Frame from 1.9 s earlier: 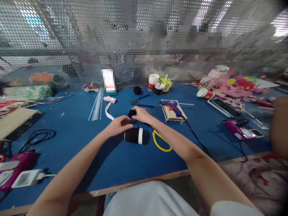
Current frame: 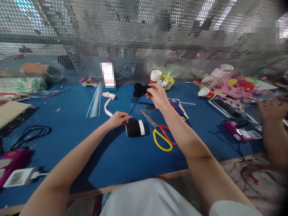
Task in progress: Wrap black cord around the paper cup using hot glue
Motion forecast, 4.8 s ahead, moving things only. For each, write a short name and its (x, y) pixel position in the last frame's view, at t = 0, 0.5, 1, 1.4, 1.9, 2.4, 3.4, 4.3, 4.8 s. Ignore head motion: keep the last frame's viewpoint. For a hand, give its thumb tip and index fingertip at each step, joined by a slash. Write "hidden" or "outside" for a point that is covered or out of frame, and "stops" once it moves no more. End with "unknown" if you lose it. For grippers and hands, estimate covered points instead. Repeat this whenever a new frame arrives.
loose bundle of black cord: (143, 90) (135, 92) (132, 94) (136, 92) (134, 95) (137, 89) (135, 91) (130, 92) (130, 92)
left hand: (132, 118)/(132, 121) (137, 105)/(137, 101) (133, 100)/(131, 93) (128, 103)/(127, 96) (125, 99)/(126, 98) (120, 104)/(122, 102) (125, 93)/(124, 97) (133, 130)/(124, 134) (136, 128)/(132, 117)
right hand: (148, 89)/(148, 86) (140, 91)/(141, 87) (137, 92)/(137, 88) (140, 89)/(140, 85) (139, 93)/(139, 91) (142, 88)/(141, 85) (138, 91)/(137, 87) (142, 123)/(141, 126) (148, 125)/(145, 126)

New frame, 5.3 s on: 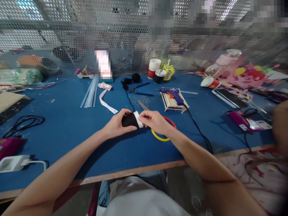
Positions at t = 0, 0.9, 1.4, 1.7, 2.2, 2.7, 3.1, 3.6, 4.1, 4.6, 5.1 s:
blue hot glue gun: (174, 94) (174, 94) (174, 92) (175, 84) (158, 106) (159, 115) (158, 117) stops
left hand: (135, 127)/(132, 113) (136, 133)/(137, 117) (134, 130)/(131, 116) (133, 127)/(130, 115) (131, 124)/(126, 115) (129, 120)/(125, 115) (129, 119)/(126, 114) (130, 123)/(127, 115) (130, 123)/(127, 115) (131, 125)/(128, 115) (130, 128)/(129, 116)
right hand: (139, 119)/(140, 122) (152, 102)/(153, 104) (174, 99)/(175, 98) (174, 95)/(178, 89) (154, 116)/(152, 117) (154, 122)/(158, 125) (154, 124)/(156, 125) (154, 123)/(156, 124) (156, 124)/(156, 125) (155, 123)/(158, 125) (156, 124)/(162, 127)

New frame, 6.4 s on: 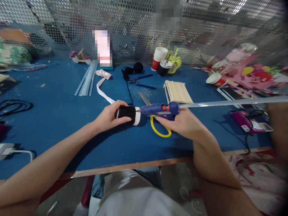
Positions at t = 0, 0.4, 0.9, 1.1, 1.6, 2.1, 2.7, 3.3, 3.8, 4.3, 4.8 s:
paper cup wrapped in black cord: (129, 115) (130, 115) (126, 107) (125, 107) (129, 111) (129, 113) (129, 114) (129, 115) (131, 119) (132, 120) (133, 117)
blue hot glue gun: (164, 110) (160, 107) (183, 81) (177, 87) (181, 91) stops
left hand: (130, 119)/(128, 108) (130, 121)/(128, 108) (126, 112)/(124, 100) (126, 111)/(123, 99) (131, 119)/(128, 101) (129, 114)/(127, 104) (130, 117)/(127, 104) (129, 115)/(127, 107) (130, 118)/(129, 110) (130, 124)/(130, 110) (132, 127)/(132, 109)
right hand: (158, 118)/(160, 120) (156, 114)/(166, 119) (177, 86)/(182, 91) (175, 89)/(181, 92) (131, 109)/(134, 105) (139, 101)/(142, 100) (142, 98)/(141, 109) (140, 104)/(143, 109) (141, 100)/(142, 103) (139, 104)/(141, 107) (139, 105)/(141, 106)

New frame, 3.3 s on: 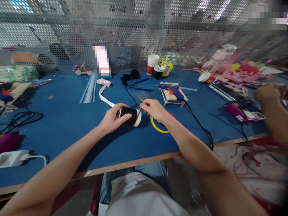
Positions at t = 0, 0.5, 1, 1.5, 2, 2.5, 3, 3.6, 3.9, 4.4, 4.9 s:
paper cup wrapped in black cord: (130, 116) (132, 119) (133, 119) (135, 116) (132, 116) (139, 124) (132, 115) (127, 111) stops
blue hot glue gun: (174, 89) (174, 89) (174, 89) (174, 89) (174, 89) (174, 89) (174, 86) (174, 84) (165, 89) (155, 105) (155, 106)
left hand: (130, 115)/(128, 109) (132, 117)/(130, 111) (133, 122)/(131, 110) (135, 125)/(133, 109) (134, 119)/(132, 109) (140, 133)/(141, 114) (134, 121)/(133, 107) (130, 117)/(128, 104) stops
right hand: (140, 105)/(143, 109) (140, 101)/(142, 104) (138, 105)/(140, 108) (138, 105)/(140, 106) (137, 107)/(138, 109) (134, 105)/(135, 107) (158, 85)/(154, 89) (176, 92)/(179, 87) (161, 99)/(165, 102) (153, 112)/(156, 116) (153, 112)/(153, 114)

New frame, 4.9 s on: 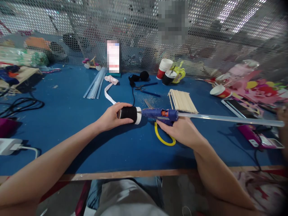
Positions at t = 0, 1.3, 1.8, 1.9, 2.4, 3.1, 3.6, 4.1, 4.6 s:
left hand: (132, 121)/(132, 107) (131, 123)/(133, 108) (131, 125)/(135, 110) (131, 125)/(135, 110) (131, 126)/(135, 111) (131, 121)/(132, 107) (132, 124)/(134, 108) (133, 126)/(137, 110) (132, 119)/(132, 107)
right hand: (160, 121)/(159, 122) (161, 122)/(159, 123) (160, 121)/(162, 126) (161, 123)/(164, 129) (160, 119)/(168, 125) (160, 125)/(165, 130) (161, 121)/(167, 127) (161, 119)/(167, 123) (160, 123)/(163, 127)

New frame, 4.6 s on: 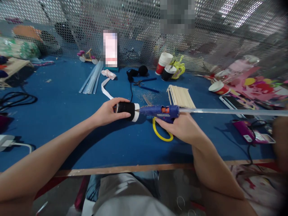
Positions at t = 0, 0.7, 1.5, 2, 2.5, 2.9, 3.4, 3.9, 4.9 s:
paper cup wrapped in black cord: (128, 110) (129, 111) (130, 110) (129, 109) (131, 110) (136, 116) (137, 119) (135, 117) (136, 120)
blue hot glue gun: (163, 112) (165, 110) (175, 94) (184, 91) (181, 93) (187, 96) stops
left hand: (129, 115)/(129, 102) (130, 118)/(131, 103) (130, 119)/(133, 103) (130, 117)/(131, 101) (130, 119)/(134, 104) (132, 125)/(140, 113) (133, 128)/(141, 112) (134, 128)/(135, 105) (134, 126)/(133, 110)
right hand: (158, 119)/(161, 123) (158, 116)/(166, 122) (167, 105)/(171, 107) (182, 93)/(187, 97) (184, 97)/(187, 96) (139, 101)/(138, 113) (139, 103)/(139, 106) (137, 113)/(141, 115) (145, 103)/(145, 101)

